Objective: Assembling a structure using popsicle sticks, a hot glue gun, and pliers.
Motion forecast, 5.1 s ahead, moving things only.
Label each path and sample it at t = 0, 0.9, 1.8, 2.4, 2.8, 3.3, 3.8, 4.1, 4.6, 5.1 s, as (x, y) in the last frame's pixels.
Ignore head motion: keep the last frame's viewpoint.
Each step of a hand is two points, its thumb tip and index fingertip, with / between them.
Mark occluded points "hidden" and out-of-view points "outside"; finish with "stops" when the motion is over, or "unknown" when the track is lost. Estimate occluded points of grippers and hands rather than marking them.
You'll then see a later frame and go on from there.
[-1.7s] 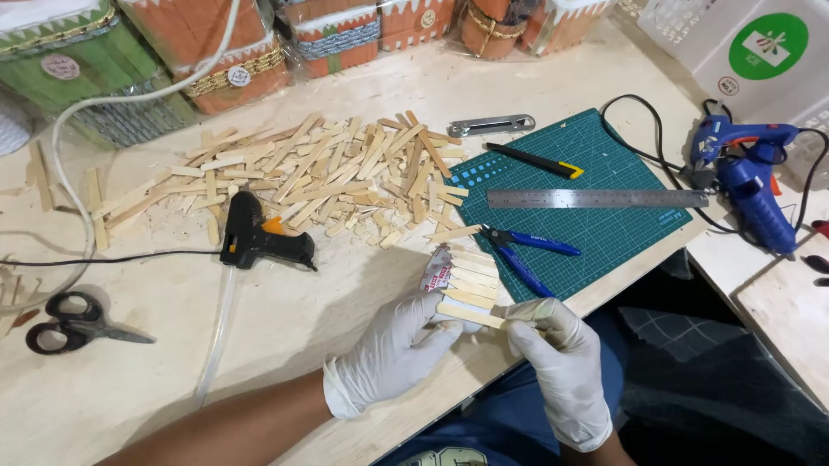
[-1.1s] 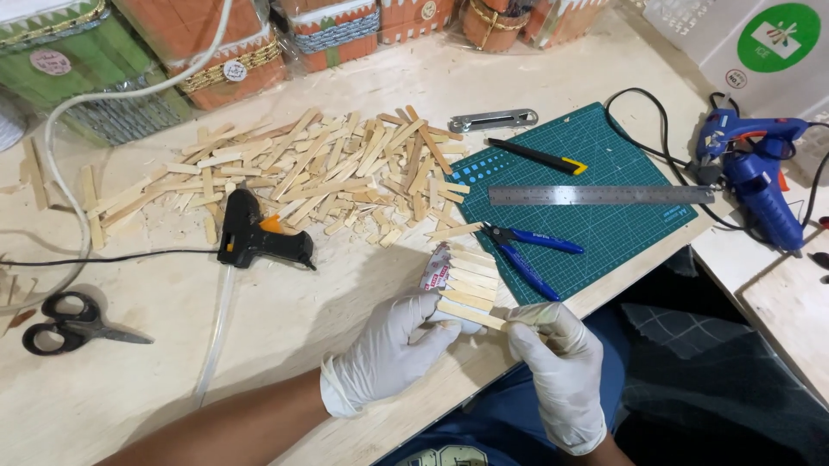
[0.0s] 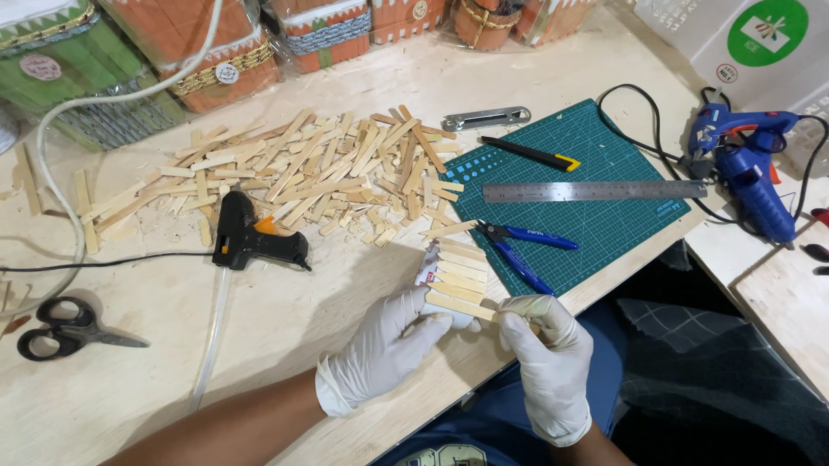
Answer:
left hand: (449, 316)/(477, 324) (444, 302)/(472, 317) (439, 303)/(458, 324) (448, 308)/(468, 320) (442, 304)/(462, 317) (439, 300)/(468, 309) (444, 304)/(471, 315) (448, 304)/(471, 318) (445, 306)/(464, 304) (444, 301)/(463, 307)
right hand: (503, 313)/(503, 318) (501, 309)/(501, 320) (480, 324)/(486, 313) (484, 320)/(488, 322) (485, 318)/(487, 312) (487, 317)/(488, 310) (490, 313)/(493, 318) (491, 313)/(494, 322) (483, 315)/(486, 323) (480, 317)/(483, 327)

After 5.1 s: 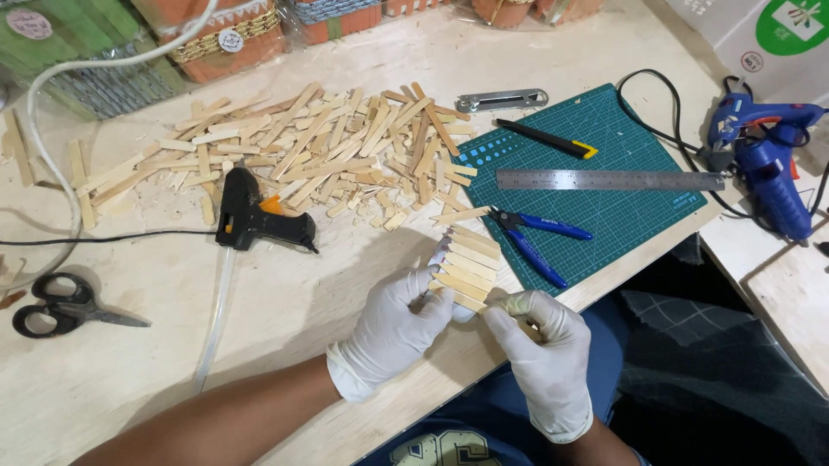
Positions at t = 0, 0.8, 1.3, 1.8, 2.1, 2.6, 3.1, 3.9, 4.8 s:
small cup clad in popsicle sticks: (465, 265) (437, 237) (422, 227) (416, 221) (411, 218) (418, 233) (418, 234) (415, 236) (397, 222)
blue-handled cutting pliers: (530, 236) (530, 236) (528, 230) (532, 234) (618, 250) (476, 313) (472, 303) (471, 303) (486, 328)
wooden popsicle stick: (478, 307) (470, 263) (459, 248) (458, 240) (454, 237) (464, 258) (464, 260) (462, 259) (443, 237)
left hand: (455, 292)/(474, 299) (431, 254)/(442, 254) (419, 249)/(432, 246) (412, 244)/(425, 242) (413, 241)/(424, 236) (414, 274)/(439, 259) (415, 273)/(431, 243) (416, 275)/(433, 250) (390, 254)/(414, 237)
right hand: (491, 309)/(494, 319) (552, 253)/(554, 229) (528, 237)/(548, 209) (520, 260)/(552, 218) (623, 273)/(608, 238) (485, 336)/(457, 318) (478, 324)/(456, 308) (469, 319)/(459, 313) (473, 337)/(466, 311)

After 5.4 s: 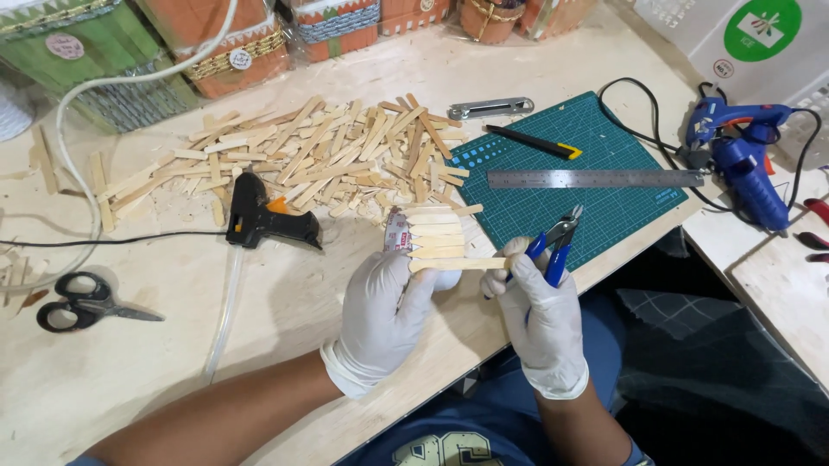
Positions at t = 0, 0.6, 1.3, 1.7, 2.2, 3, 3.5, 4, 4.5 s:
small cup clad in popsicle sticks: (426, 242) (413, 237) (387, 227) stops
blue-handled cutting pliers: (554, 246) (584, 256) (534, 253) (524, 263) (473, 279) stops
wooden popsicle stick: (465, 264) (486, 239) (469, 234) (423, 235) (452, 237) (450, 241) (450, 246) stops
left hand: (432, 271)/(449, 274) (433, 257)/(422, 245) (474, 294)/(450, 242) (427, 251)/(461, 256) (424, 252)/(429, 255) (428, 255)/(421, 263) (427, 258)/(427, 266) stops
right hand: (514, 259)/(514, 252) (543, 254)/(545, 243) (484, 269)/(488, 254) (491, 276)/(471, 262) (477, 291)/(476, 300) (474, 291)/(467, 274) stops

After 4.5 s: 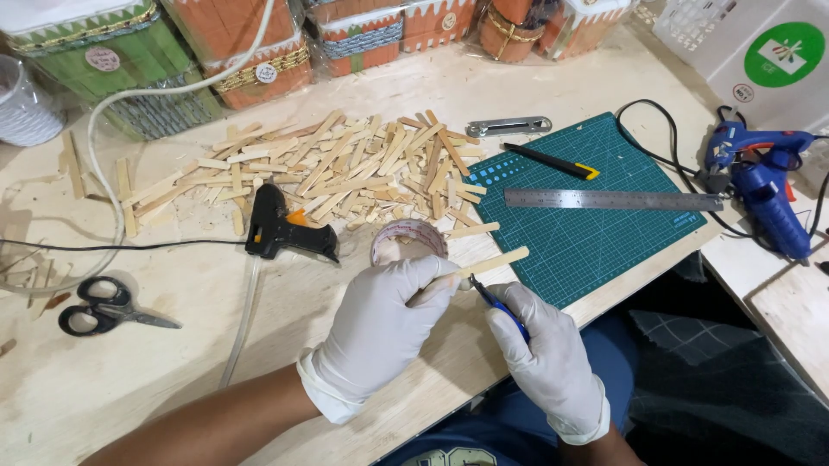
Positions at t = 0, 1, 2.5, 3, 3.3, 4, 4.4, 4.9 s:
blue-handled cutting pliers: (496, 304) (496, 307) (506, 309) (505, 316) (504, 317) stops
wooden popsicle stick: (474, 269) (474, 272) (477, 251) (482, 268) (483, 274) (483, 273) (487, 279) (487, 285)
left hand: (449, 281)/(454, 289) (449, 283)/(455, 293) (432, 251)/(466, 274) (452, 280)/(460, 278) (451, 289)/(459, 275) (446, 277)/(460, 263) (454, 286)/(460, 281) (458, 295)/(465, 286)
right hand: (494, 315)/(488, 298) (492, 317)/(489, 311) (511, 326)/(479, 296) (503, 328)/(492, 301) (503, 329)/(491, 311) (506, 333)/(485, 308) (502, 332)/(490, 315) (502, 333)/(493, 308)

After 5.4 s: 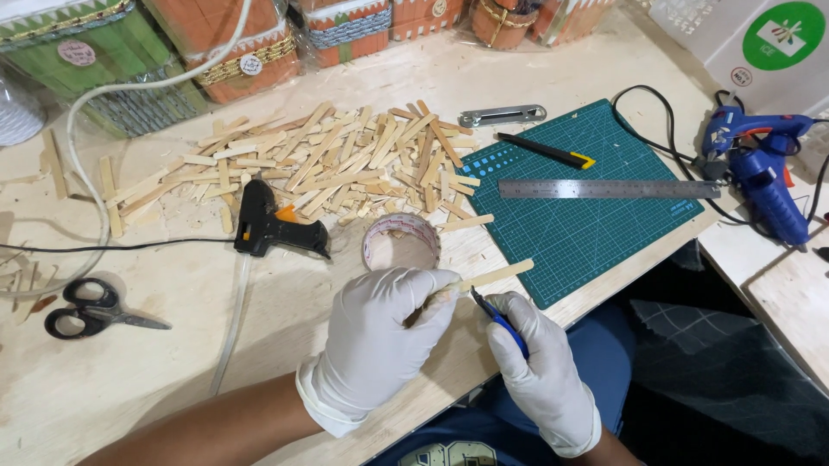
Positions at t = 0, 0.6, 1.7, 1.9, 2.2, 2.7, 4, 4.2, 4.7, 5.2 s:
blue-handled cutting pliers: (497, 318) (493, 318) (551, 302) (539, 316) (513, 318) (502, 334) (498, 335) stops
wooden popsicle stick: (477, 281) (473, 279) (468, 268) (457, 272) (468, 254) (485, 287) stops
left hand: (446, 291)/(453, 288) (451, 288)/(450, 280) (459, 287)/(410, 190) (471, 309)/(490, 294) (438, 287)/(440, 303) (452, 303)/(445, 316) (448, 305)/(439, 325) (444, 306)/(436, 327) (449, 305)/(432, 331) (452, 308)/(438, 328)
right hand: (492, 327)/(483, 322) (484, 319)/(482, 309) (496, 307)/(512, 299) (482, 319)/(497, 311) (496, 329)/(495, 301) (501, 346)/(490, 340) (495, 347)/(482, 342) (499, 352)/(482, 352) (498, 350)/(479, 319) (493, 347)/(482, 344)

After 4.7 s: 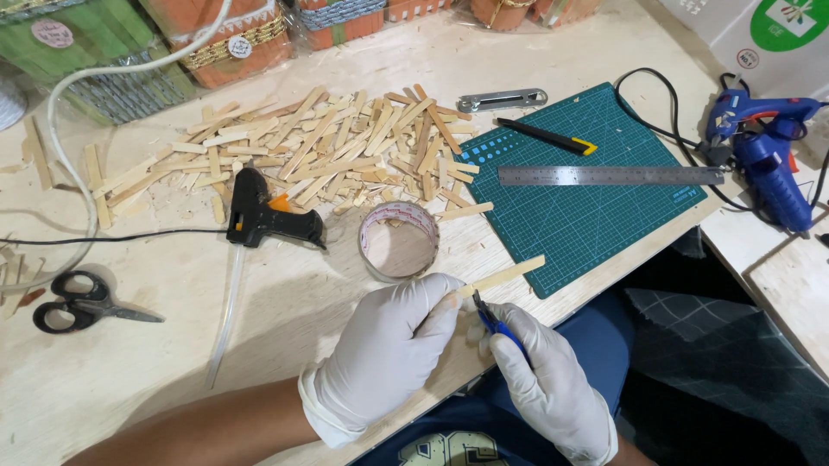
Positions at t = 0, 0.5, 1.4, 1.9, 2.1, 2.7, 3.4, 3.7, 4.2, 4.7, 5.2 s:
blue-handled cutting pliers: (497, 325) (496, 327) (496, 323) (541, 291) (593, 268) (571, 254) (536, 235) (531, 230) (536, 234) (548, 234) (549, 245)
wooden popsicle stick: (484, 282) (483, 283) (481, 280) (490, 264) (505, 292) (508, 297) (501, 231) (496, 230) (498, 230) (502, 234) (497, 253)
short popsicle stick piece: hidden hidden hidden hidden hidden hidden (470, 322) (474, 306) (474, 335) (479, 306) (464, 301)
left hand: (449, 297)/(432, 324) (452, 300)/(438, 321) (449, 299)/(438, 319) (443, 284)/(448, 296) (462, 308)/(458, 312) (473, 320)/(477, 313) (458, 309)/(457, 339) (471, 317)/(489, 328) (466, 334)/(458, 328) (467, 309)/(472, 301) (454, 314)/(467, 297)
right hand: (499, 342)/(479, 311) (493, 339)/(482, 335) (480, 323)/(481, 316) (516, 310)/(501, 287) (555, 295)/(554, 258) (528, 276)/(536, 259) (514, 230)/(520, 212) (509, 227)/(513, 213) (515, 230)/(517, 213) (522, 232)/(523, 221) (505, 251)/(521, 213)

